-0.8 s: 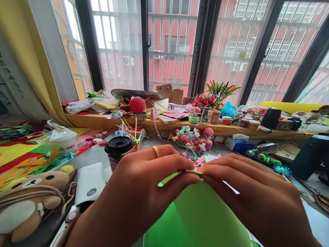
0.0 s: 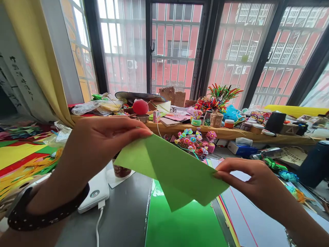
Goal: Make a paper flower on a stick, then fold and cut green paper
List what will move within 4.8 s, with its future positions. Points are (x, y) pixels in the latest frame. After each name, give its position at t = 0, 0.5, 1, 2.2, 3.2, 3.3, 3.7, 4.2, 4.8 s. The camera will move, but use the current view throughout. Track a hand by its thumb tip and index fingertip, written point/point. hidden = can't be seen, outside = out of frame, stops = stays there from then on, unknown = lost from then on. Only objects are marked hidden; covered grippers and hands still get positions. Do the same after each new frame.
light green paper sheet: (172, 172) (190, 204) (194, 220) (192, 218) (186, 218) (185, 215) (175, 222) (175, 223) (173, 221)
left hand: (150, 129)/(147, 132) (155, 151)/(153, 158) (166, 173)/(166, 176) (175, 178)/(176, 179) (181, 224)/(184, 199) (181, 225)/(185, 198) (172, 233)/(179, 197) (172, 234)/(181, 199) (170, 234)/(180, 201)
right hand: (215, 174)/(217, 179) (225, 170)/(228, 179) (211, 186)/(213, 194) (206, 200)/(202, 194) (211, 199)/(211, 206) (213, 203)/(209, 209) outside/(192, 212) outside/(189, 222) (191, 233)/(180, 196)

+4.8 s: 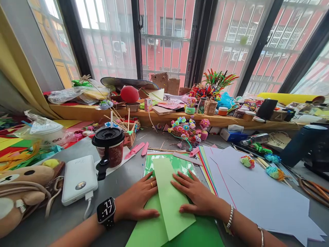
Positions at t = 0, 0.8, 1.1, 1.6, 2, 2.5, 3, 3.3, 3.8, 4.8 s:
left hand: (159, 219)/(171, 187) (160, 192)/(157, 163) (173, 208)/(175, 173) (174, 208)/(173, 175) (184, 217)/(186, 184) (175, 186)/(174, 165) (177, 196)/(175, 174) (177, 215)/(177, 183) (177, 214)/(178, 185) (171, 190)/(169, 167)

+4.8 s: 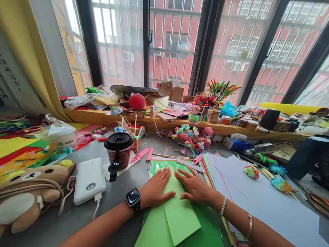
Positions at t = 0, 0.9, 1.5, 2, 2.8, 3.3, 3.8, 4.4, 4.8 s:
light green paper sheet: (169, 213) (171, 209) (168, 208) (165, 213) (167, 214) (163, 219) (163, 216) (164, 215) (163, 219)
right hand: (179, 200)/(174, 173) (208, 245)/(197, 223) (174, 186)/(173, 169) (186, 228)/(179, 189) (175, 195)/(173, 174) outside/(195, 229) (182, 203)/(178, 182) outside/(172, 205) (178, 245)/(174, 214)

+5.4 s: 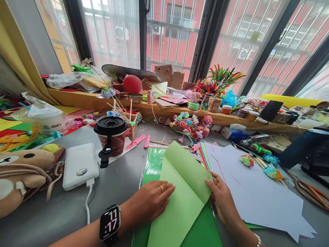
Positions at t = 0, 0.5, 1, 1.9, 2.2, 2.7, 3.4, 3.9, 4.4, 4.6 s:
light green paper sheet: (180, 196) (178, 202) (176, 206) (162, 204) (159, 207) (159, 202) (156, 198) (155, 201) stops
left hand: (167, 201)/(176, 190) (172, 203)/(177, 178) (172, 205)/(175, 176) (164, 183)/(165, 165) (181, 192)/(181, 172) (177, 192)/(180, 171) (166, 193)/(176, 183) (172, 192)/(175, 173) (175, 233)/(185, 197) outside/(191, 215)
right hand: (206, 177)/(205, 170) (208, 186)/(205, 178) (198, 209)/(199, 217) outside/(178, 203) (187, 223)/(181, 195) (187, 225)/(178, 191) (176, 191)/(171, 171) (167, 165)/(164, 155) stops

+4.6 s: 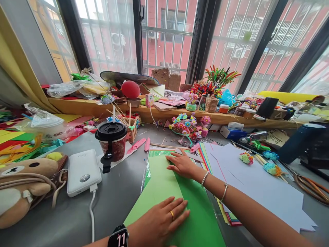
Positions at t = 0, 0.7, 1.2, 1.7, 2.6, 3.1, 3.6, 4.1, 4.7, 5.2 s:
light green paper sheet: (158, 202) (161, 199) (164, 202) (162, 207) (174, 200) (173, 195) (175, 203) (176, 204) stops
small pink ruler: (195, 158) (185, 153) (188, 147) (151, 172) (154, 177) (174, 176) (177, 183) (177, 186) (179, 180) (179, 179)
left hand: outside/(192, 213) (177, 209)/(181, 180) (172, 169)/(172, 158) (158, 176)/(158, 182) (160, 181)/(158, 188) (176, 177)/(176, 166) (183, 188)/(180, 171) (181, 191)/(179, 169) (182, 187)/(180, 162) (183, 187)/(181, 161)
right hand: (167, 167)/(165, 157) (185, 155)/(185, 152) (189, 145)/(186, 143) (167, 215)/(165, 177) (211, 198)/(212, 182) (212, 201)/(212, 184) (188, 163)/(200, 145) (191, 169)/(197, 155) (194, 168)/(198, 155) (194, 167)/(199, 156)

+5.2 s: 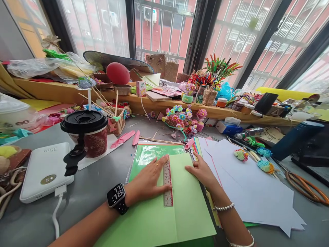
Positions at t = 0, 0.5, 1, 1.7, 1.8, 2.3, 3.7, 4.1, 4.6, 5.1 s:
light green paper sheet: (164, 209) (165, 213) (166, 214) (165, 214) (164, 213) (166, 212) (162, 214) (161, 214) (164, 213) (157, 219)
left hand: (172, 189)/(171, 158) (171, 190)/(172, 159) (173, 191)/(172, 159) (173, 192)/(172, 164) stops
right hand: (186, 166)/(192, 152) (187, 166)/(193, 152) (188, 167)/(193, 152) (187, 166)/(190, 156) (187, 166)/(189, 156) (187, 165)/(189, 155) (179, 165)/(177, 169) (189, 177)/(191, 175) (198, 182)/(201, 188) (181, 179)/(182, 185)

